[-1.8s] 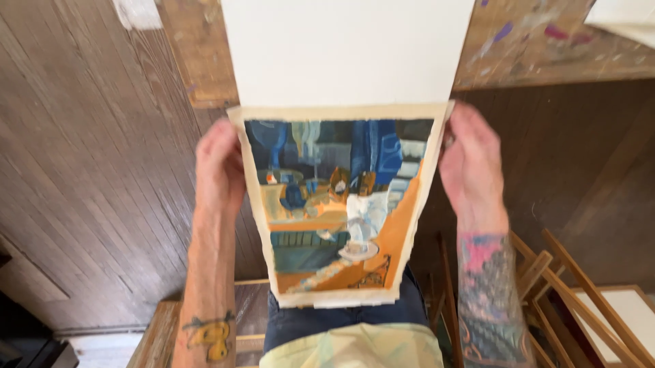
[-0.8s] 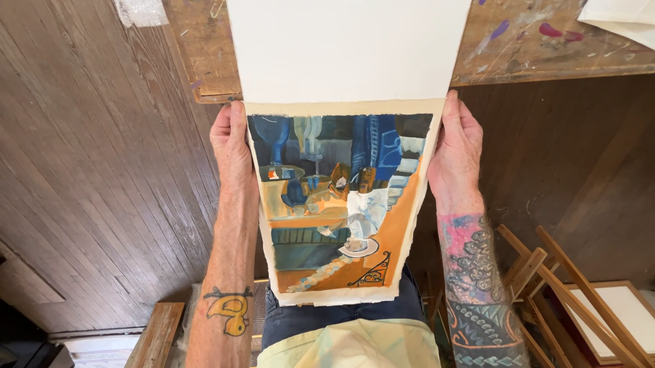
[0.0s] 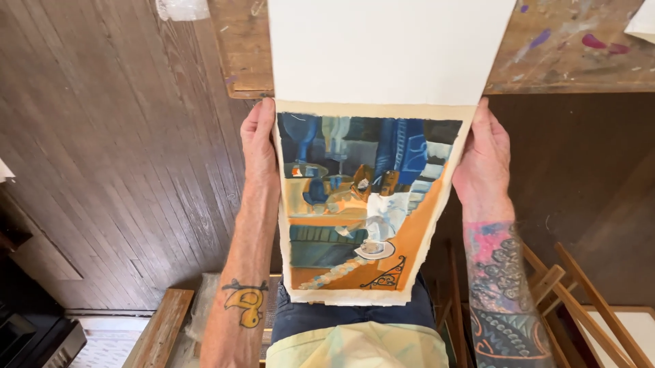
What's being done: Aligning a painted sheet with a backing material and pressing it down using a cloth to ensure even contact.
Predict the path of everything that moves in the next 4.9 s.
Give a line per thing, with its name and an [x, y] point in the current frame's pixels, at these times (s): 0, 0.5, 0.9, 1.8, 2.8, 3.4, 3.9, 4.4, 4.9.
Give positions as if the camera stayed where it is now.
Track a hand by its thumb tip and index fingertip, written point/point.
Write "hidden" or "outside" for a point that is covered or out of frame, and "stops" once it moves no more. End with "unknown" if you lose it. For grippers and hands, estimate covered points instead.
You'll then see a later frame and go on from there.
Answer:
white backing board: [384, 61] [383, 63] [372, 64] [373, 59] [373, 57] [368, 57] [370, 59] [377, 63] [377, 64]
left hand: [272, 99]/[282, 109] [263, 114]/[270, 120] [266, 113]/[276, 120] [450, 184]/[462, 140] [445, 188]/[473, 126] [439, 201]/[453, 130] [446, 191]/[462, 129] [410, 219]/[415, 211] [267, 160]/[277, 153]
right hand: [481, 99]/[463, 96] [483, 102]/[464, 99] [483, 107]/[464, 101] [470, 112]/[456, 116] [463, 114]/[451, 114] [457, 119]/[443, 110] [457, 120]/[444, 111] [448, 115]/[462, 110] [515, 119]/[497, 125]

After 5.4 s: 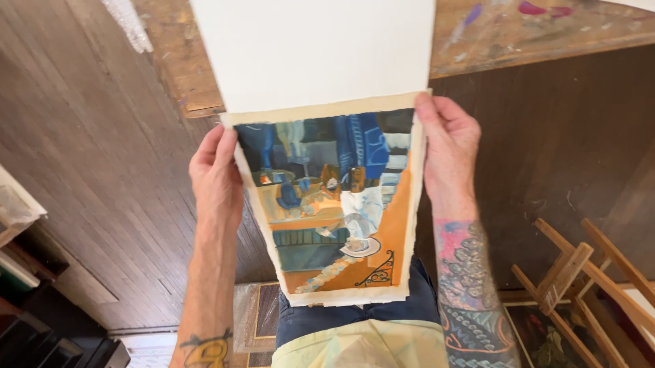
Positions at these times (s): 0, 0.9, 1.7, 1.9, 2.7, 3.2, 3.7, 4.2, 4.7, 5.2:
painted canvas sheet: [334, 197] [335, 195] [336, 195] [339, 196] [339, 191] [342, 186] [343, 179] [343, 186] stops
white backing board: [319, 59] [326, 60] [328, 60] [327, 63] [330, 81] [345, 309] [346, 308] [350, 313] stops
left hand: [232, 132]/[234, 124] [231, 118]/[235, 119] [222, 137]/[242, 130] [234, 176]/[256, 173] [249, 205]/[269, 195] [262, 210]/[274, 204] [276, 254]/[284, 254] [269, 248]/[278, 247] [263, 224]/[269, 224] [268, 225]/[279, 225]
right hand: [418, 93]/[414, 99] [424, 86]/[412, 87] [446, 103]/[426, 101] [460, 134]/[425, 133] [446, 170]/[427, 167] [428, 186]/[419, 184] [418, 244]/[409, 237] [426, 231]/[410, 228] [422, 210]/[415, 206] [420, 215]/[414, 214]

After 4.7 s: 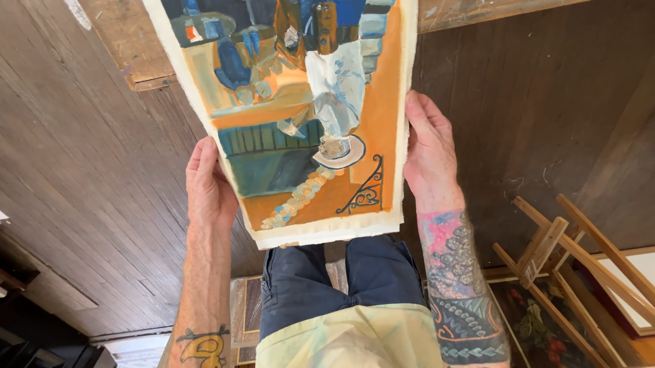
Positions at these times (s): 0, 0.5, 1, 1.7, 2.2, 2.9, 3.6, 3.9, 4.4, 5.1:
painted canvas sheet: [305, 87] [307, 84] [304, 85] [306, 96] [304, 87] [324, 82] [346, 81] [347, 77] [337, 78] [323, 75]
white backing board: [330, 236] [331, 236] [330, 237] outside outside outside outside stops
left hand: [210, 141]/[218, 144] [214, 138]/[228, 139] [207, 136]/[217, 134] [389, 110]/[383, 86] [405, 90]/[398, 90] [411, 71]/[407, 76] [397, 52]/[391, 52] [384, 39]/[385, 51] [366, 115]/[404, 71] [359, 111]/[406, 66]
right hand: [411, 96]/[402, 96] [408, 95]/[400, 100] [385, 102]/[393, 100] [382, 118]/[385, 132] [377, 113]/[400, 151] [381, 113]/[382, 133] [401, 101]/[414, 97] [399, 100]/[406, 101] [390, 90]/[388, 100] [398, 104]/[386, 100]

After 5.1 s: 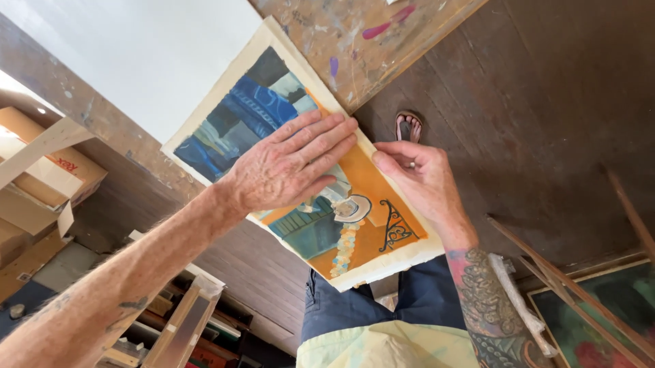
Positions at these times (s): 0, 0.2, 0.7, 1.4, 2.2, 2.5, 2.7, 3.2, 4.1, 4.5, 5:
painted canvas sheet: [301, 171] [299, 172] [294, 171] [289, 172] [290, 174] [291, 175] [292, 173] [305, 160] [326, 170] [341, 164] [331, 174]
white backing board: [143, 56] [143, 56] [143, 56] [143, 56] [143, 56] [143, 56] [143, 56] [382, 274] [387, 270] [359, 283] [353, 288]
left hand: [341, 181]/[355, 135] [343, 184]/[351, 122] [337, 173]/[335, 114] [344, 169]/[334, 103] [355, 168]/[334, 99] [364, 179]/[338, 96] [365, 176]/[341, 97] [295, 250]/[265, 246] [324, 263]/[326, 263] [391, 253]/[387, 245] [385, 258]/[378, 247]
right hand: [375, 156]/[370, 152] [370, 159]/[371, 161] [381, 151]/[371, 157] [347, 135]/[371, 161] [383, 155]/[380, 171] [378, 169]/[379, 176] [378, 168]/[382, 176] [409, 197]/[411, 195] [435, 208]/[436, 206] [407, 244]/[423, 223] [407, 248]/[413, 230]

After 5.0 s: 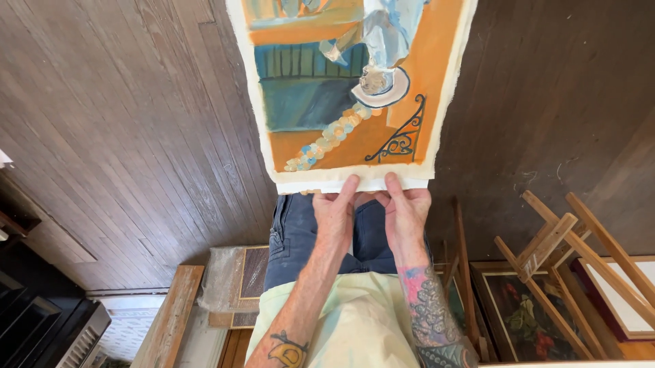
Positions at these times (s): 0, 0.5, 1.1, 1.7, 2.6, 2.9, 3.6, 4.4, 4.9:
painted canvas sheet: [351, 51] [354, 54] [353, 54] [352, 53] [353, 49] [352, 51] [348, 50] [351, 43] [313, 55]
white backing board: [322, 187] [327, 186] [323, 187] [337, 185] [351, 185] [349, 184] [347, 187] outside [319, 180]
left hand: [363, 173]/[350, 163] [374, 171]/[354, 153] [359, 170]/[345, 155] [382, 174]/[361, 157] [396, 171]/[372, 152] [396, 172]/[371, 153] [407, 174]/[372, 154] [391, 177]/[373, 155] [372, 199]/[358, 178]
right hand: [387, 172]/[396, 160] [396, 165]/[404, 157] [398, 167]/[407, 159] [411, 162]/[415, 157] [420, 166]/[422, 162] [422, 168]/[425, 162] [424, 170]/[427, 164] [411, 171]/[407, 160] [403, 158]/[400, 157]

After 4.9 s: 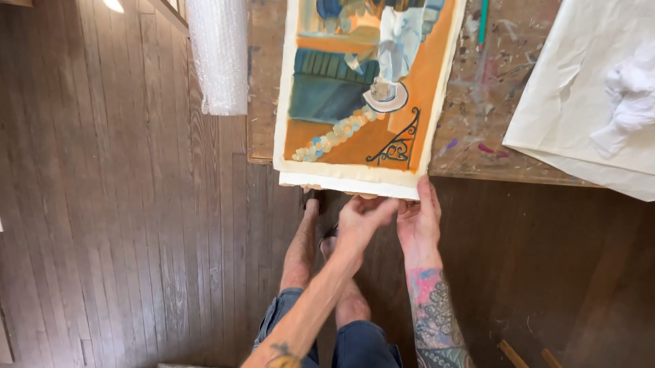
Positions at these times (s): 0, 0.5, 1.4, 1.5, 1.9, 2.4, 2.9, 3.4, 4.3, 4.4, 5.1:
painted canvas sheet: [363, 66] [361, 79] [359, 91] [358, 91] [360, 92] [358, 90] [361, 91] [367, 109] [362, 129] stops
white backing board: [346, 185] [303, 173] stops
left hand: [398, 203]/[380, 196] [365, 188]/[377, 171] [364, 189]/[368, 176] [365, 187]/[368, 175] [365, 188]/[367, 178] [366, 189]/[368, 178] [362, 197]/[361, 183] [347, 166]/[354, 167] [370, 159]/[359, 163] [369, 160]/[360, 162] [365, 180]/[375, 172]
right hand: [425, 177]/[421, 179] [394, 190]/[389, 173] [395, 187]/[389, 175] [398, 184]/[386, 175] [399, 188]/[384, 180] [396, 185]/[388, 174] [395, 200]/[396, 181] [414, 177]/[417, 172] [418, 158]/[418, 157] [417, 158]/[418, 157] [395, 179]/[383, 169]

